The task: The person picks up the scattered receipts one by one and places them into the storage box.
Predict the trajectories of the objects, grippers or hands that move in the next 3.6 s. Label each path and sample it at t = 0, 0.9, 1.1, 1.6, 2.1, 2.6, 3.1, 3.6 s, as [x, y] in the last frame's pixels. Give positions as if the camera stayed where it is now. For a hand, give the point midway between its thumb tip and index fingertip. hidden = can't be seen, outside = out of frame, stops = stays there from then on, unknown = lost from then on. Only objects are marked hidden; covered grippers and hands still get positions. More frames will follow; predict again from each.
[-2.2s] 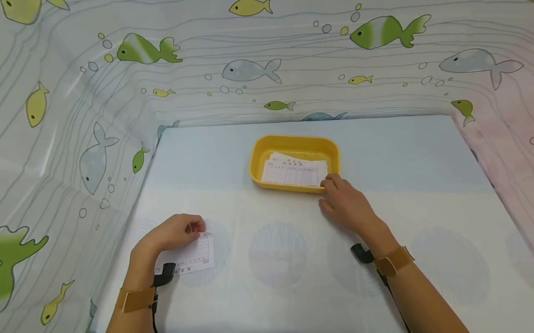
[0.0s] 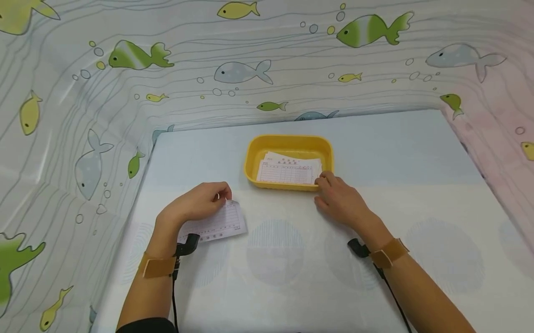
white printed paper receipt: [214, 223] [227, 201] [230, 196] [243, 190] [249, 181] [258, 172] [273, 161] [288, 160]
left hand: [221, 200] [235, 178] [240, 173] [252, 168] [259, 160] [270, 151] [287, 141] [300, 142]

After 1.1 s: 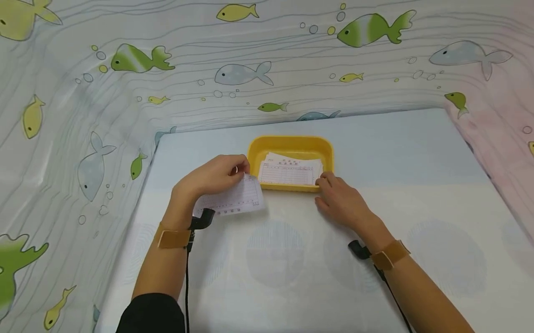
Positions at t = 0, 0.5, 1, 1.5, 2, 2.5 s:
white printed paper receipt: [229, 197] [242, 191] [248, 182] [258, 173] [273, 162] [288, 161]
left hand: [239, 175] [252, 170] [258, 161] [270, 152] [287, 142] [300, 143]

